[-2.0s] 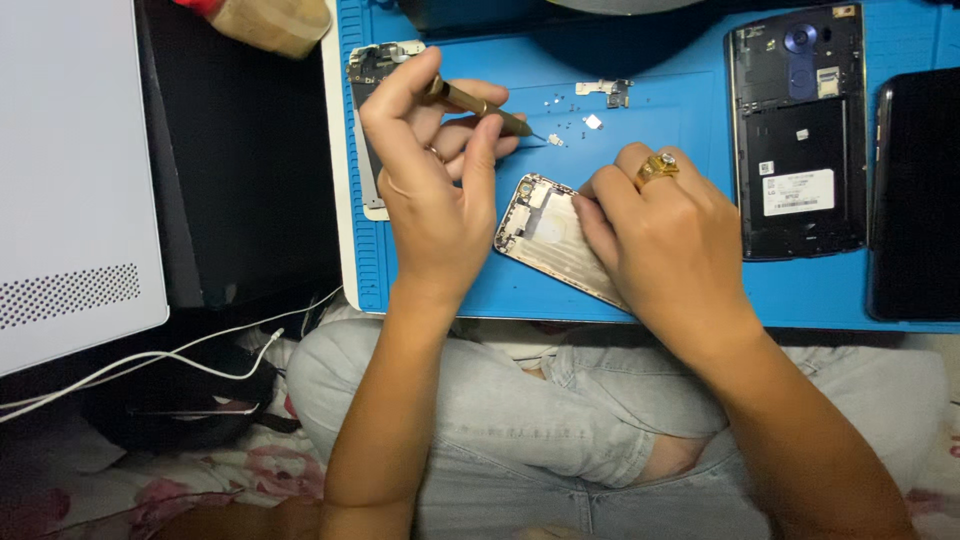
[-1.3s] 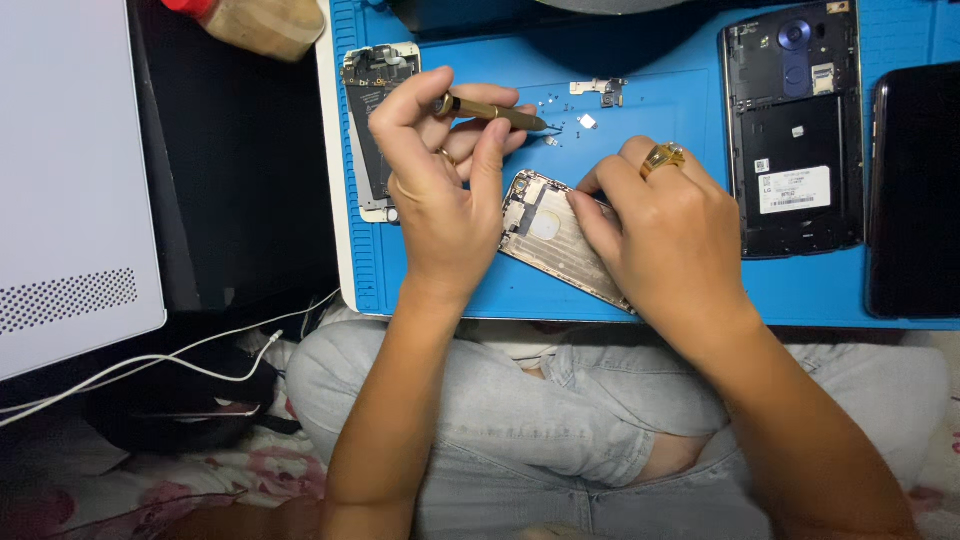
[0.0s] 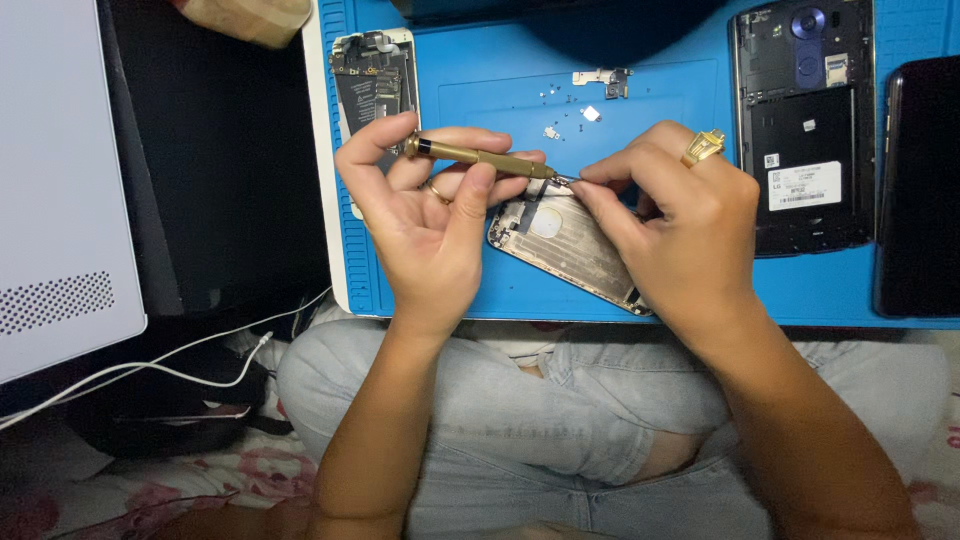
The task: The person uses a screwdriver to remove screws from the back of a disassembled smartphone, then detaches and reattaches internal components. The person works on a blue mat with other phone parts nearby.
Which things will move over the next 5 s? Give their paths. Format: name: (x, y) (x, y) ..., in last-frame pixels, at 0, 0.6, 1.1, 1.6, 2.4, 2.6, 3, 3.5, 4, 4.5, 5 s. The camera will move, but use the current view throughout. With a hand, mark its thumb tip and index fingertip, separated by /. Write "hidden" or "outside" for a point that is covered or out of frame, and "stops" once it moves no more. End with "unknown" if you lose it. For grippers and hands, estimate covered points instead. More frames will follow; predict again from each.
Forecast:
brass precision screwdriver: (485, 159) (488, 159) (489, 159) (493, 166) (460, 180) (476, 206) (512, 215) (529, 214) hidden hidden hidden
silver phone rear housing: (579, 245) (579, 245) (579, 245) (579, 245) (578, 237) (579, 234) (595, 224) stops
left hand: (483, 163)/(416, 127) (486, 165)/(422, 128) (488, 164)/(422, 126) (495, 172)/(422, 142) (455, 186)/(386, 168) (460, 214)/(473, 189) (523, 224)/(486, 223) (542, 220)/(513, 225) (532, 251)/(543, 238) (551, 257)/(571, 253) (551, 255)/(566, 252)
right hand: (579, 172)/(592, 185) (578, 170)/(592, 187) (579, 175)/(595, 187) (577, 175)/(600, 192) (591, 293)/(613, 195) (609, 274)/(612, 219) (626, 283)/(627, 220) (623, 276)/(631, 232) (628, 276)/(633, 227) (624, 263)/(635, 227) (623, 260)/(630, 230)

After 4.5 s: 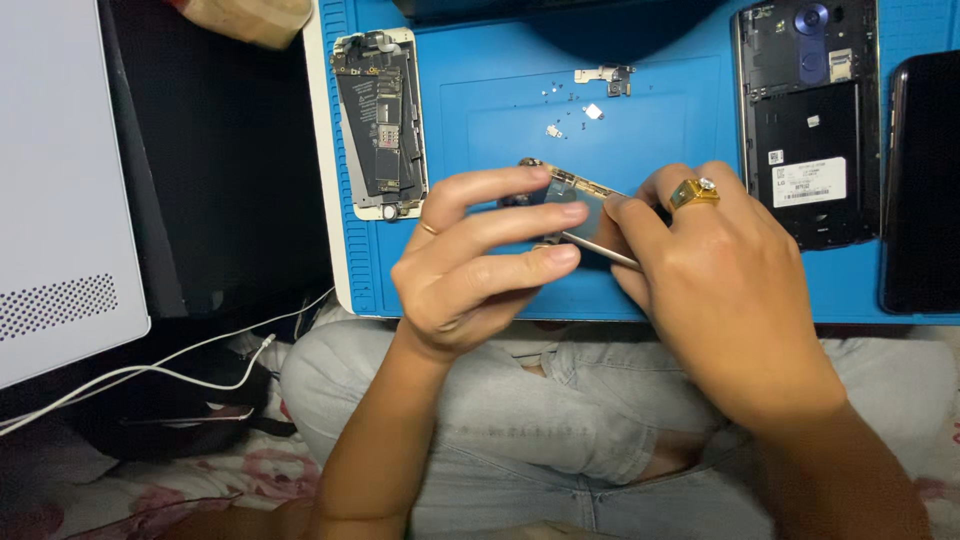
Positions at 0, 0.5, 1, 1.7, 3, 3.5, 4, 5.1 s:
brass precision screwdriver: hidden hidden hidden (553, 252) (376, 264) (323, 252) (327, 233) (437, 201)
silver phone rear housing: (600, 224) (600, 223) (598, 222) (598, 221) (597, 232) (601, 230) (596, 224) (623, 233)
left hand: (551, 259)/(571, 254) (551, 257)/(567, 253) (542, 256)/(575, 253) (566, 256)/(587, 255) (408, 267)/(383, 277) (351, 258)/(331, 269) (355, 238)/(327, 246) (485, 214)/(460, 194)
right hand: (625, 264)/(636, 228) (624, 260)/(631, 230) (622, 258)/(630, 232) (619, 259)/(633, 235) (612, 284)/(583, 190) (623, 287)/(583, 204) (523, 273)/(521, 208) (570, 271)/(558, 230)

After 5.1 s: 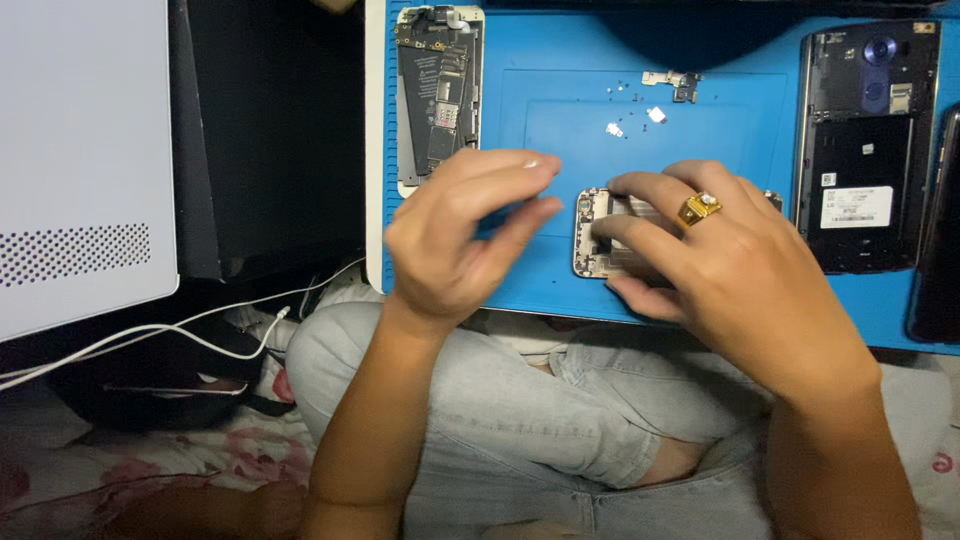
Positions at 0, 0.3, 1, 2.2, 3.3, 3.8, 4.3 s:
brass precision screwdriver: (511, 180) (532, 176) (559, 185) (567, 192) stops
left hand: (555, 200)/(539, 176) (561, 200)/(506, 144) (585, 210)/(539, 161) (589, 209)/(554, 179) (583, 209)/(541, 172) (588, 207)/(551, 172) (588, 205)/(552, 170)
right hand: (613, 268)/(609, 226) (612, 272)/(599, 226) (614, 269)/(601, 223) (620, 257)/(605, 217) (617, 273)/(648, 251) (620, 274)/(647, 257) (617, 269)/(629, 240)

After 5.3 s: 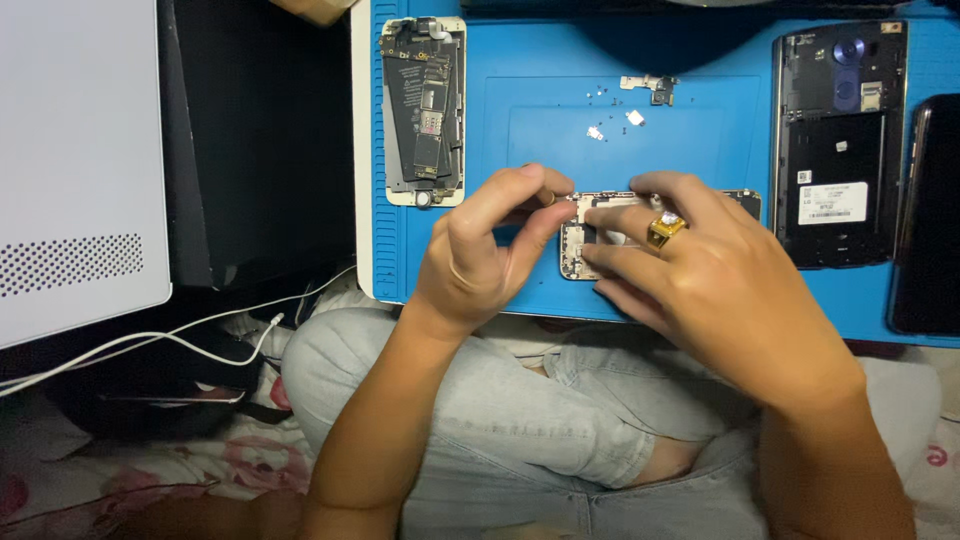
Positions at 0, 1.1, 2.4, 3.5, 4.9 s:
brass precision screwdriver: (545, 195) (506, 179) (473, 170) (534, 200) (506, 200)
small silver metal bracket: (595, 133) (577, 150) (579, 151) (597, 225) (586, 206)
left hand: (566, 212)/(529, 180) (528, 192)/(463, 151) (499, 178)/(426, 132) (575, 232)/(577, 227) (543, 191)/(541, 216)
right hand: (605, 281)/(596, 255) (588, 224)/(601, 199) (630, 133)/(592, 117) (596, 213)/(614, 228) (587, 216)/(600, 214)

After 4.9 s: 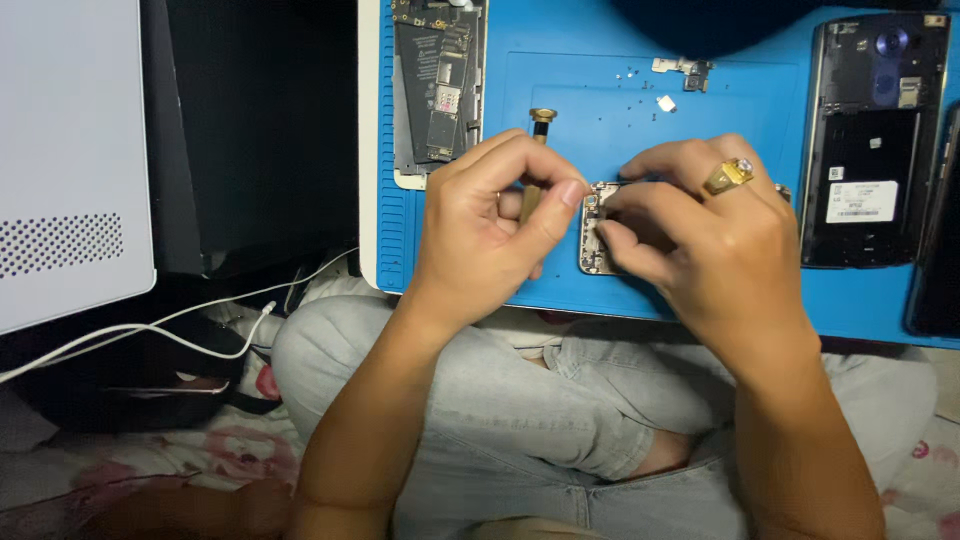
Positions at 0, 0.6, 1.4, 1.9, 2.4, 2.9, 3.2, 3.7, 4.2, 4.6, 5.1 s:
brass precision screwdriver: (533, 187) (518, 185) (508, 180) (508, 179) (505, 178) (501, 179) (500, 154) (509, 127) (535, 122) (546, 137) (585, 179)
left hand: (574, 179)/(569, 207) (563, 176)/(561, 196) (553, 169)/(551, 194) (551, 170)/(550, 194) (546, 168)/(550, 192) (543, 169)/(546, 193) (519, 159)/(555, 143) (524, 143)/(439, 40) (533, 130)/(493, 104) (537, 141)/(495, 111) (580, 183)/(549, 130)
right hand: (607, 206)/(623, 205) (591, 206)/(611, 207) (596, 207)/(606, 206) (593, 201)/(604, 206) (592, 200)/(606, 205) (589, 202)/(607, 196) (610, 218)/(625, 202) (578, 261)/(604, 223) (579, 257)/(609, 228) (643, 220)/(664, 201) (632, 220)/(660, 217)

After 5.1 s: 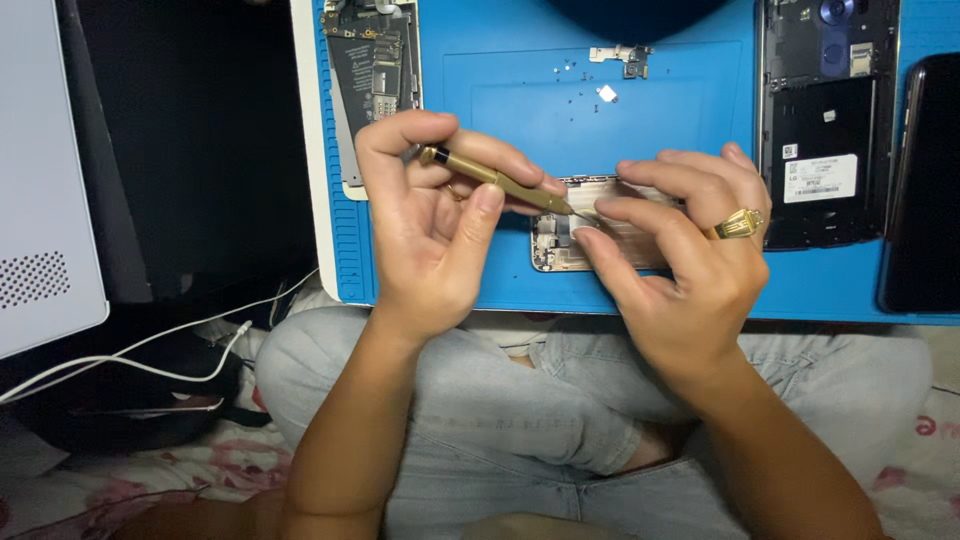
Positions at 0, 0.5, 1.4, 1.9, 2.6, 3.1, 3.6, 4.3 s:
brass precision screwdriver: (501, 181) (503, 182) (506, 183) (477, 197) (508, 198) (522, 202) stops
left hand: (499, 185)/(456, 136) (504, 188)/(462, 136) (507, 189)/(466, 138) (491, 213)/(420, 185) (524, 213)/(482, 190) (531, 216)/(499, 201) (536, 223)/(531, 209) (543, 228)/(532, 205)
right hand: (579, 216)/(605, 211) (585, 211)/(609, 225) (581, 214)/(609, 218) (538, 258)/(553, 237) (531, 259)/(548, 222) (532, 256)/(546, 221) (536, 248)/(547, 214) (537, 243)/(549, 216)

